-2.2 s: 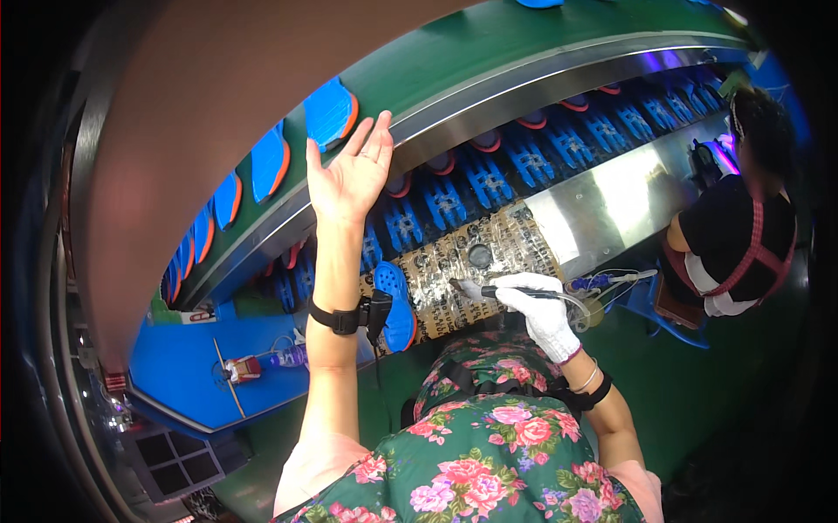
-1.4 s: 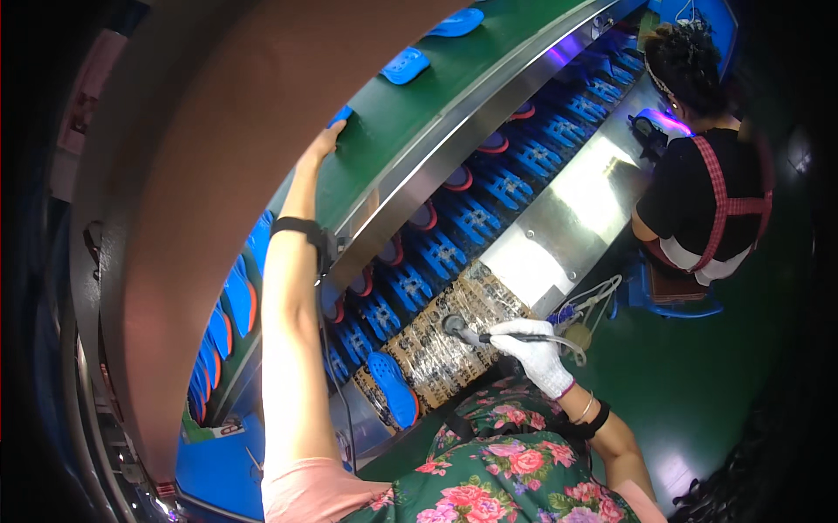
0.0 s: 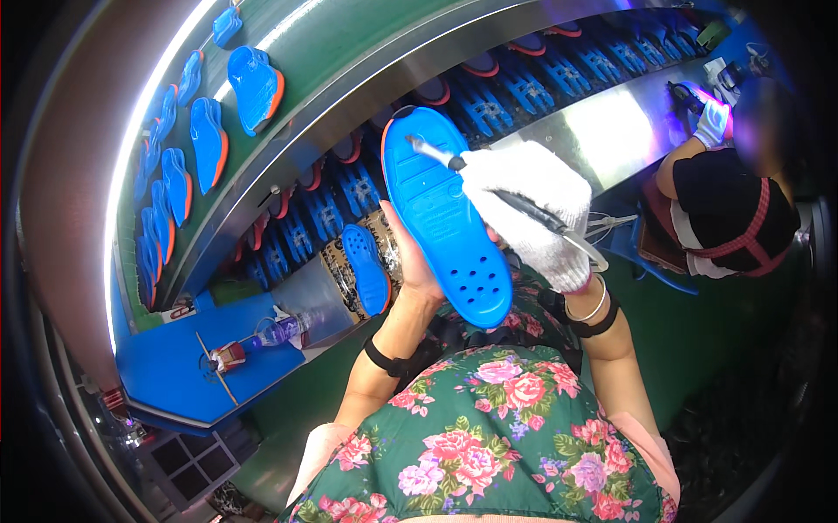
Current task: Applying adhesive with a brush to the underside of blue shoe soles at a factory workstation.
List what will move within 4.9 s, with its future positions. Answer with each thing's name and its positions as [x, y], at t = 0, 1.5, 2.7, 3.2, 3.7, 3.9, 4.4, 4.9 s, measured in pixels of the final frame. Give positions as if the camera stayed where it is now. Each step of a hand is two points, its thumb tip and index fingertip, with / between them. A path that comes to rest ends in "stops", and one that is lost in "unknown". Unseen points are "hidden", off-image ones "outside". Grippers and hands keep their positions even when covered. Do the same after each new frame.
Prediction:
glue brush with feed tube: [487, 186] [476, 266] [443, 304] [483, 279] [525, 241] [532, 253] [547, 243] [519, 220]
blue shoe sole with orange edge: [445, 216] [418, 213] [414, 194] [425, 205] [457, 202] [456, 194] [470, 194] [480, 206]
left hand: [378, 206]/[451, 181] [347, 213]/[444, 202] [342, 165]/[444, 165] [383, 164]/[449, 174] [450, 202]/[471, 204] [410, 185]/[458, 191] [439, 196]/[494, 183] [450, 218]/[486, 200]
right hand: [486, 198]/[478, 172] [469, 288]/[465, 277] [448, 317]/[437, 307] [474, 288]/[471, 277] [502, 249]/[503, 233] [509, 254]/[513, 240] [536, 247]/[544, 230] [512, 245]/[506, 223]

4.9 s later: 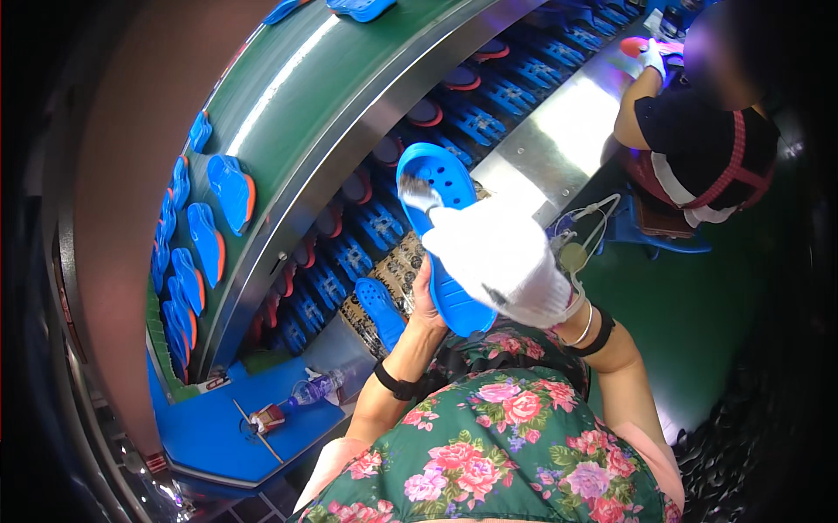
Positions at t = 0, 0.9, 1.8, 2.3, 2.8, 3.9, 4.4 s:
glue brush with feed tube: [452, 235] [444, 266] [442, 316] [444, 333] [452, 314] [445, 292] [477, 270]
blue shoe sole with orange edge: [446, 238] [389, 212] [390, 202] [428, 217] [425, 219] [396, 206] [250, 177]
left hand: [420, 255]/[454, 232] [360, 227]/[421, 185] [351, 226]/[423, 191] [367, 227]/[444, 214] [372, 225]/[446, 210] [354, 226]/[417, 199] [214, 212]/[257, 154]
right hand: [457, 259]/[437, 241] [443, 277]/[433, 260] [443, 327]/[433, 318] [453, 341]/[439, 336] [453, 334]/[443, 327] [446, 301]/[437, 290] [483, 275]/[475, 260]

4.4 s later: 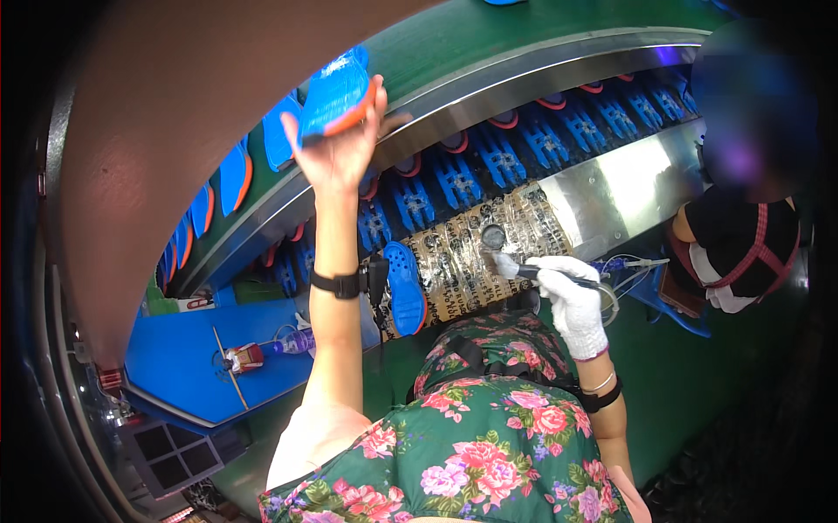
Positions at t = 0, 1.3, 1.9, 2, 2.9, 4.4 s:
glue brush with feed tube: [540, 273] [528, 230] [586, 265] [578, 261] [557, 264] [507, 281]
blue shoe sole with orange edge: [335, 97] [353, 40] stops
blue chair with black seat: hidden [441, 419] [458, 420] [456, 419] [448, 402] hidden
left hand: [281, 118]/[354, 76] [477, 370]/[470, 365] [498, 403]/[494, 387] [499, 404]/[497, 392] [488, 358]/[489, 352] [317, 504]/[319, 470]
right hand: [544, 280]/[541, 264] [533, 229]/[527, 217] [592, 262]/[586, 251] [586, 259]/[579, 249] [562, 266]/[558, 253] [508, 281]/[508, 269]

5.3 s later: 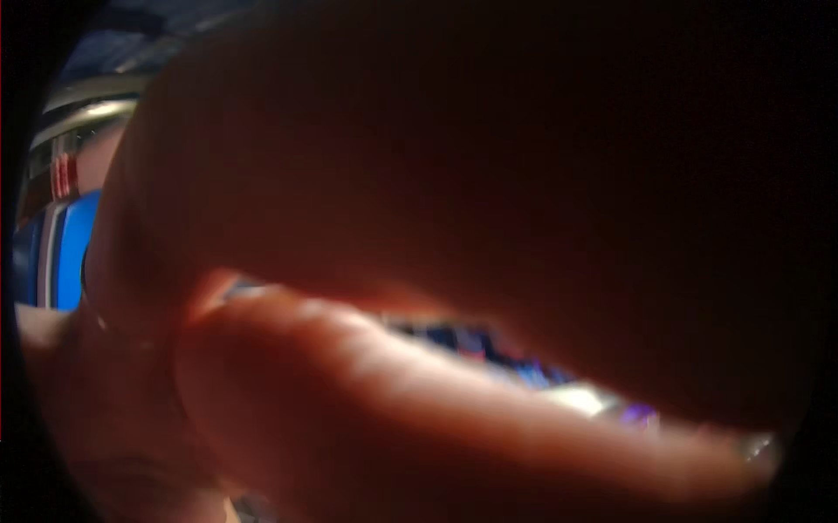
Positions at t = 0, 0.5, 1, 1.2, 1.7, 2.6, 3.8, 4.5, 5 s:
glue brush with feed tube: [504, 470] [521, 470] [545, 463] [541, 462] [545, 455] [540, 462] [536, 458] stops
left hand: [351, 421]/[384, 256] [458, 498]/[442, 455] [538, 481]/[532, 448] [547, 477]/[543, 446] [574, 463]/[569, 434] [562, 488]/[568, 448] [593, 509]/[631, 468] [552, 279]/[554, 240] [547, 274]/[535, 261]
right hand: [481, 464]/[482, 454] [519, 471]/[519, 464] [542, 463]/[540, 457] [540, 461]/[538, 456] [547, 456]/[543, 451] [549, 464]/[541, 455] [545, 461]/[546, 454] [536, 458]/[535, 451] [543, 454]/[544, 447]

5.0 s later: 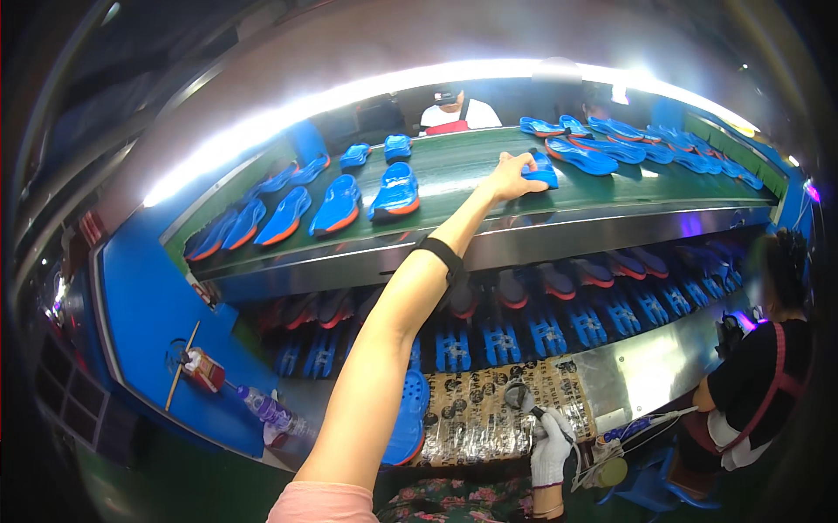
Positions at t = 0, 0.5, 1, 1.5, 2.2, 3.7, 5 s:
glue brush with feed tube: [540, 413] [543, 414] [559, 407] [533, 401] [458, 434] [466, 428] [470, 430]
blue shoe sole with orange edge: [540, 170] [519, 269] [462, 435] [469, 444] [459, 449] stops
left hand: [544, 188]/[530, 174] [452, 324]/[455, 269] [427, 456]/[465, 427] [452, 442]/[476, 435] [418, 424]/[467, 431] [413, 416]/[467, 430] [408, 418]/[465, 421]
right hand: [546, 418]/[549, 409] [550, 416]/[555, 406] [559, 411]/[564, 402] [539, 408]/[544, 397] [458, 441]/[460, 427] [464, 436]/[467, 421] [472, 440]/[474, 427]

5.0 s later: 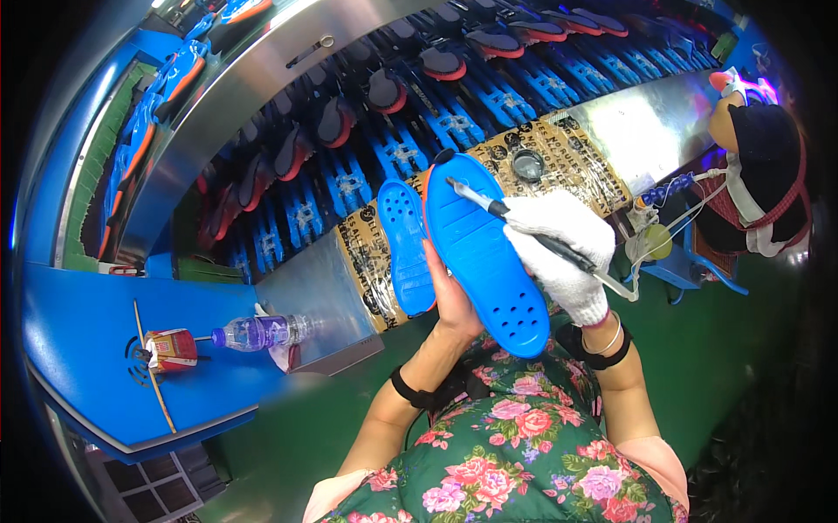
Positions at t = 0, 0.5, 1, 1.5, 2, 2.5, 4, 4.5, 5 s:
glue brush with feed tube: [513, 220] [503, 241] [487, 281] [494, 298] [490, 303] [490, 334] [521, 244] [495, 273] [506, 261]
blue shoe sole with orange edge: [484, 254] [480, 260] [466, 252] [444, 238] [436, 219] [463, 214] [470, 255] [467, 258] [445, 231]
left hand: [413, 243]/[485, 215] [426, 245]/[486, 221] [412, 240]/[467, 221] [385, 226]/[469, 216] [376, 208]/[457, 201] [403, 169]/[494, 186] [426, 266]/[491, 243] [439, 268]/[483, 247] [418, 237]/[469, 207]
right hand: [520, 233]/[518, 213] [499, 262]/[494, 243] [488, 295]/[481, 281] [494, 306]/[490, 292] [490, 324]/[482, 313] [489, 336]/[484, 328] [521, 257]/[521, 240] [498, 278]/[491, 264] [502, 286]/[497, 272]

